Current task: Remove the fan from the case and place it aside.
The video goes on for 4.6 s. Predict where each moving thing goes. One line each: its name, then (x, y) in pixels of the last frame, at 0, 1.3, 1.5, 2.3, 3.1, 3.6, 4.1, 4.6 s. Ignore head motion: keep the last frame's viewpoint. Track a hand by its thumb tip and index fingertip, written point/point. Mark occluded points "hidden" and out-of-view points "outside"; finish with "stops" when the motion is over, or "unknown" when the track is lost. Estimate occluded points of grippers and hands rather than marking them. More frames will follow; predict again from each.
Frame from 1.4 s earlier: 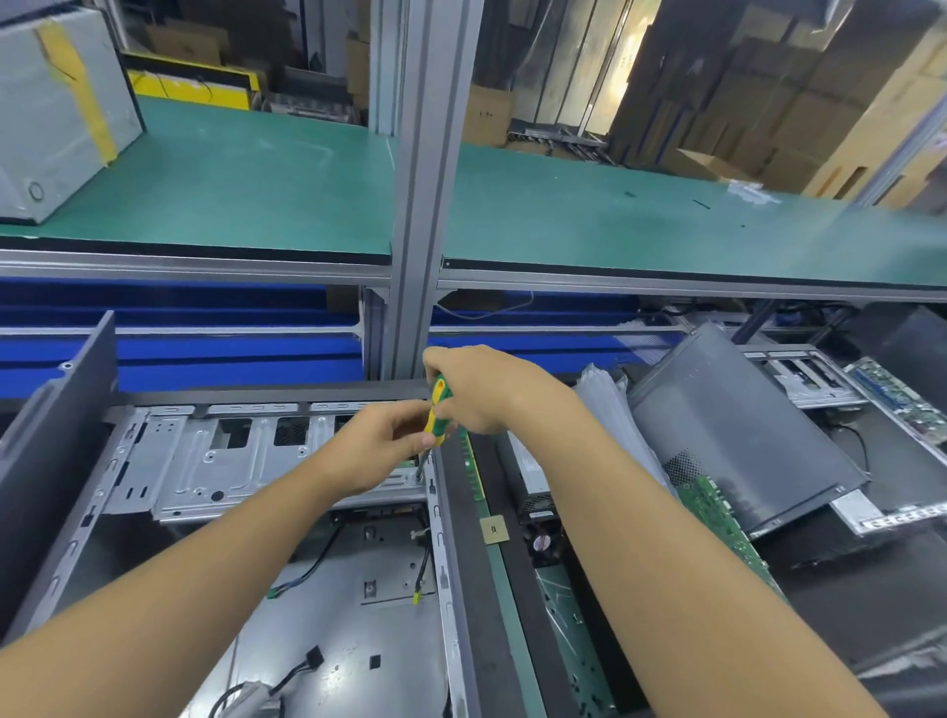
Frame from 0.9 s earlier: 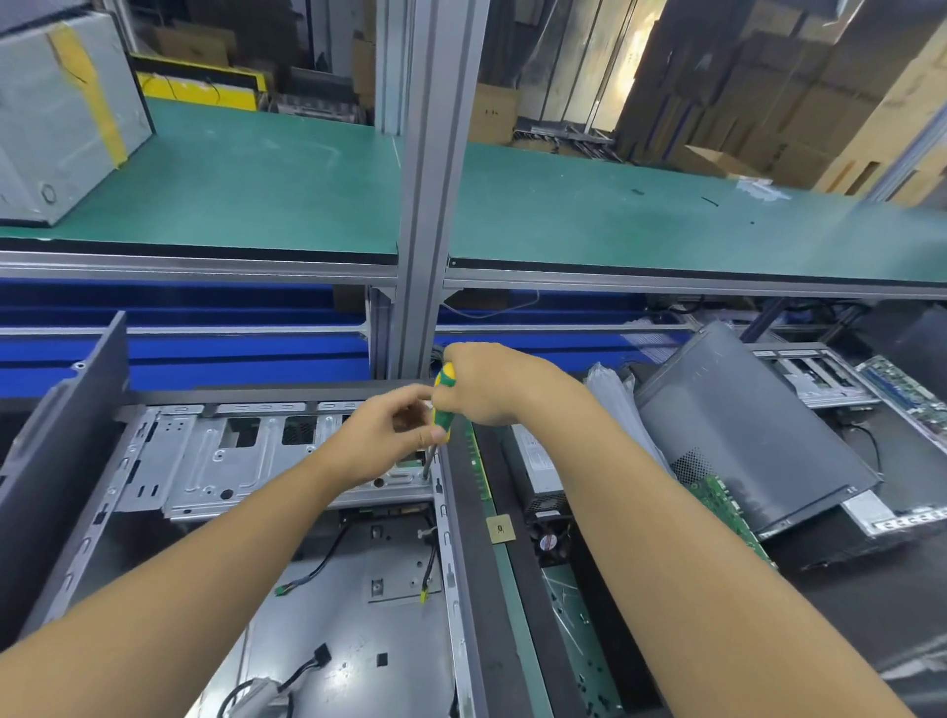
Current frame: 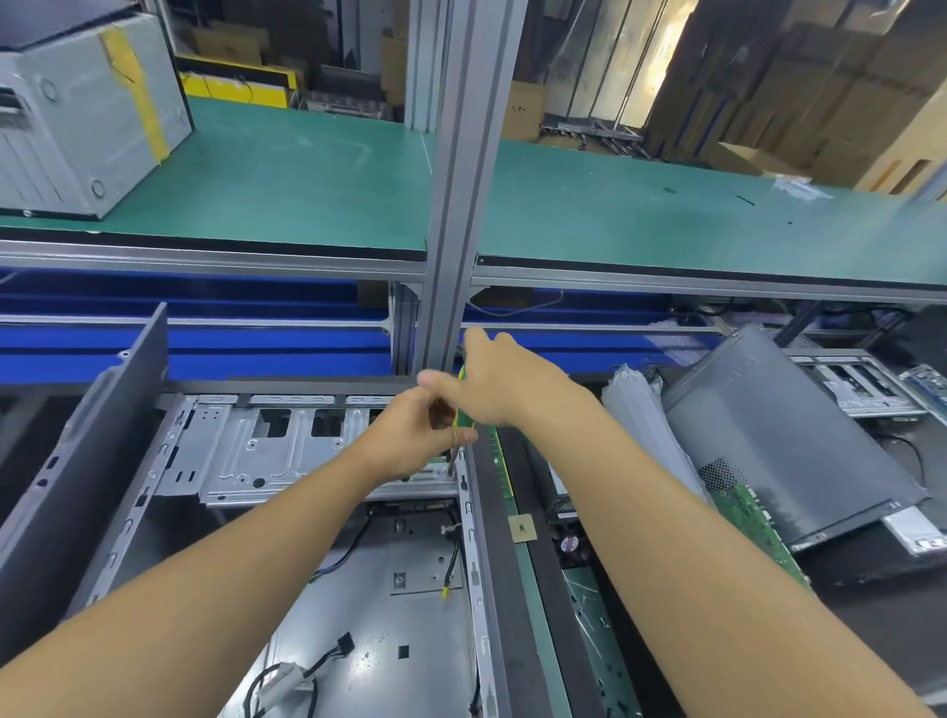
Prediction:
left hand: (476, 432)/(463, 415) (479, 444)/(456, 426) (476, 443)/(460, 418) (458, 440)/(463, 424) (475, 434)/(474, 417) (463, 439)/(466, 423) (475, 445)/(466, 429) (477, 444)/(460, 425)
right hand: (427, 373)/(465, 358) (425, 372)/(470, 373) (461, 381)/(469, 371) (453, 410)/(444, 388) (436, 363)/(473, 351) (423, 392)/(446, 357) (428, 402)/(448, 361) (422, 397)/(450, 369)

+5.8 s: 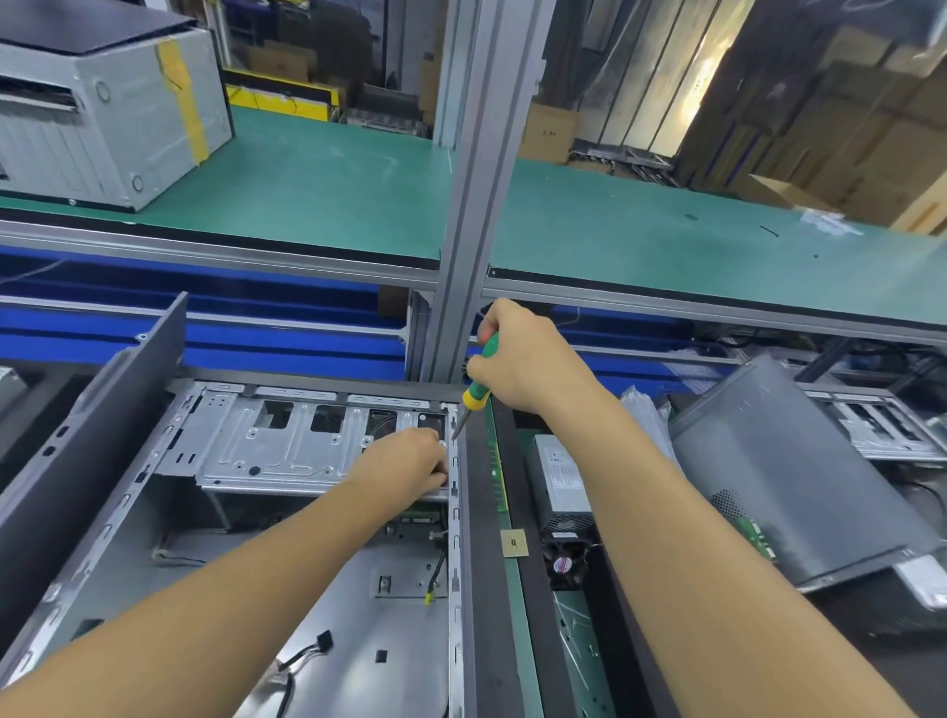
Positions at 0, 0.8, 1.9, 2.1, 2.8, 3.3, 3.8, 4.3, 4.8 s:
green and yellow screwdriver: (475, 394) (478, 399) (483, 395) (483, 397) (499, 388) (640, 459) (619, 440) (417, 383) (418, 420)
left hand: (441, 465)/(435, 469) (444, 472)/(447, 470) (441, 481)/(443, 473) (445, 471)/(441, 470) (437, 448)/(437, 447) (602, 599)/(610, 608) (543, 474)/(563, 488) (355, 498)/(353, 534) (378, 510)/(390, 503)
right hand: (475, 363)/(481, 340) (478, 366)/(488, 343) (487, 357)/(498, 337) (486, 357)/(498, 338) (509, 349)/(520, 332) (656, 426)/(668, 423) (637, 404)/(650, 404) (431, 383)/(462, 389) (429, 438)/(433, 424)

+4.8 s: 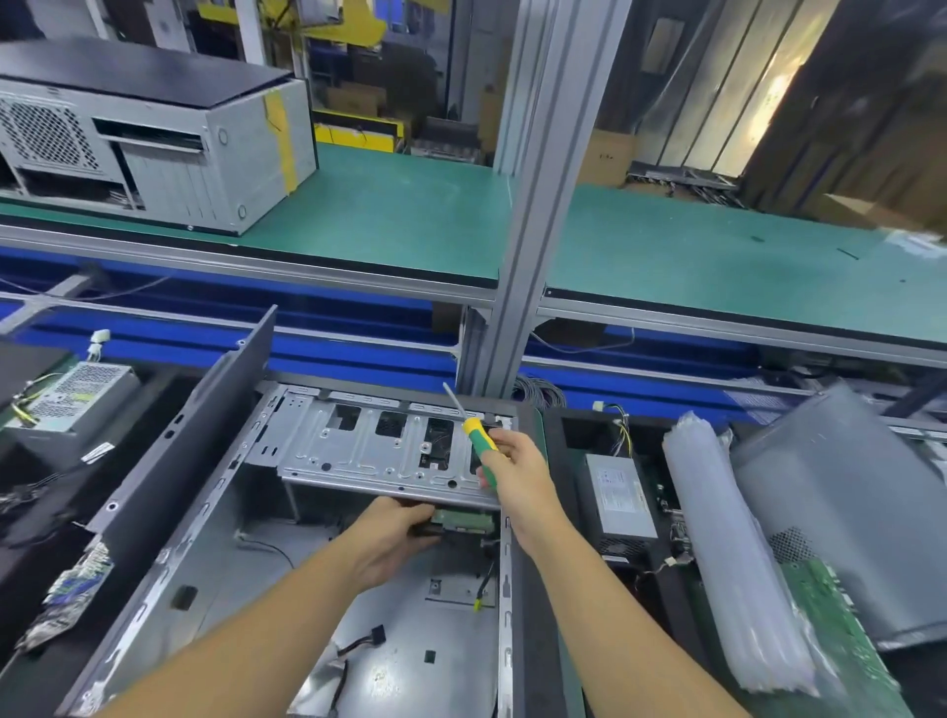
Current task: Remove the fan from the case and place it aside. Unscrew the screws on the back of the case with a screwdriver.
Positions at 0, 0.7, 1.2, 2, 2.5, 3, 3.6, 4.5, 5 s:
green and yellow screwdriver: (475, 429) (532, 421) (698, 466) (730, 636) (672, 644) (547, 635) (409, 579) (358, 589) (361, 562)
hard drive with green circuit board: (460, 521) (387, 525) (618, 480) (682, 620) (621, 627) (108, 613) stops
left hand: (433, 513)/(444, 508) (340, 555)/(375, 508) (553, 499)/(573, 468) (585, 541)/(611, 555) (571, 566)/(587, 579) (464, 525)/(481, 539) (344, 535)/(360, 540) (204, 565)/(228, 554) (194, 540)/(220, 524)
right hand: (485, 447)/(488, 434) (519, 455)/(512, 422) (667, 444)/(661, 466) (705, 639)/(714, 647) (654, 643)/(659, 656) (537, 634)/(570, 628) (390, 573)/(392, 591) (340, 584)/(335, 567) (340, 556)/(332, 547)

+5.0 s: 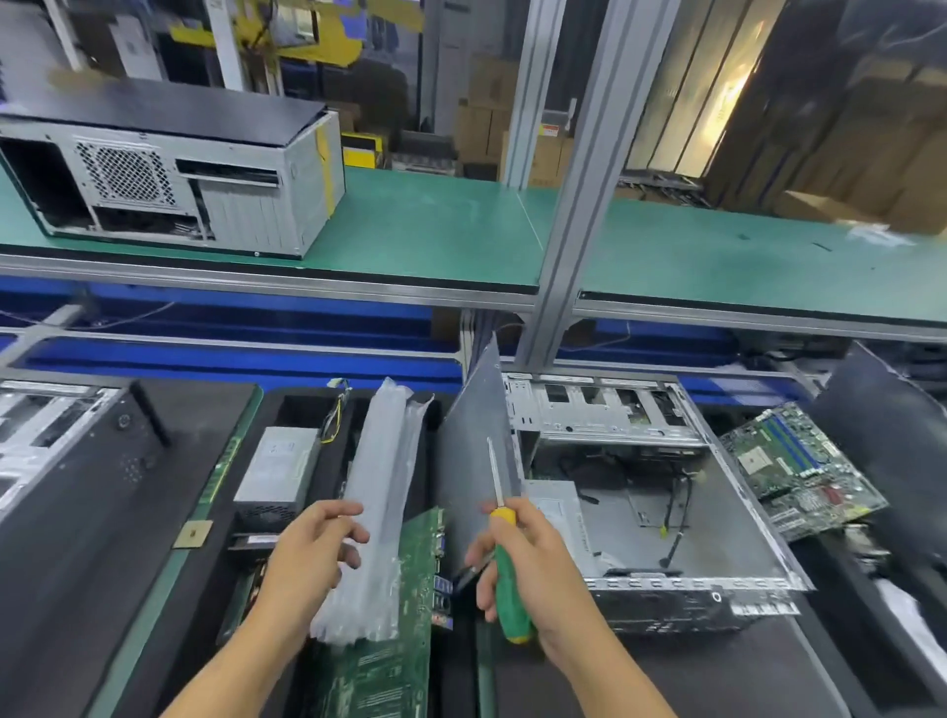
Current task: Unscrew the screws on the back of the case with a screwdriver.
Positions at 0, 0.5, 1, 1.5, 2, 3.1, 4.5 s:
green and yellow screwdriver: (505, 526) (594, 522) (653, 524) (642, 507) (654, 622) (602, 701) (599, 712)
left hand: (341, 526)/(361, 510) (358, 509)/(379, 493) (461, 500)/(480, 487) (516, 506)/(511, 491) (570, 560)/(573, 532) (569, 602)/(575, 562) (561, 600)/(578, 557)
right hand: (486, 522)/(476, 516) (578, 511)/(565, 503) (648, 534)/(642, 510) (637, 515)/(636, 503) (650, 626)/(650, 611) (605, 700)/(594, 676) (597, 714)/outside

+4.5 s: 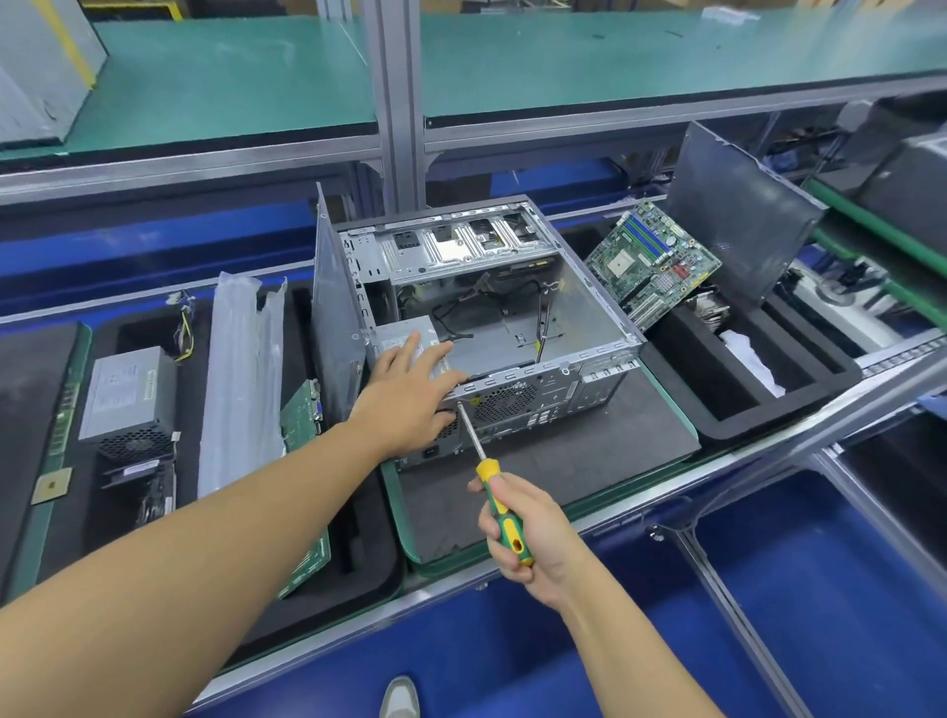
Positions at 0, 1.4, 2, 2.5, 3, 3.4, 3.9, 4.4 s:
right hand: (489, 478)/(471, 492) (503, 492)/(474, 511) (505, 495)/(469, 514) (508, 490)/(476, 513) (491, 490)/(496, 504) (494, 497)/(499, 509) (511, 496)/(485, 513) (517, 487)/(480, 515)

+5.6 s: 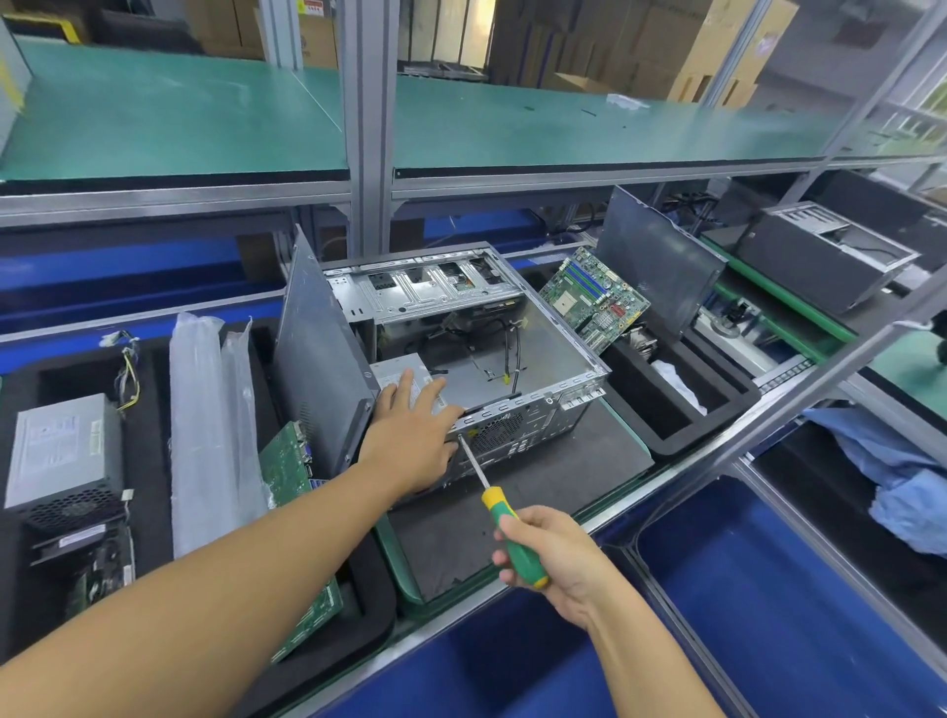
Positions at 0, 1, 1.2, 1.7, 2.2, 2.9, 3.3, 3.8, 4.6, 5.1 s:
left hand: (455, 438)/(458, 403) (448, 440)/(458, 403) (447, 444)/(457, 404) (447, 445)/(455, 405) (447, 440)/(456, 405) (448, 439)/(457, 403) (488, 468)/(473, 483) (489, 479)/(500, 474) (512, 482)/(512, 482) (510, 486)/(512, 479)
right hand: (495, 520)/(498, 532) (486, 522)/(497, 524) (480, 518)/(492, 519) (487, 522)/(509, 516) (492, 522)/(508, 525) (485, 525)/(506, 517) (488, 516)/(501, 509) (523, 525)/(499, 554) (509, 537)/(531, 516) (500, 541)/(520, 518)

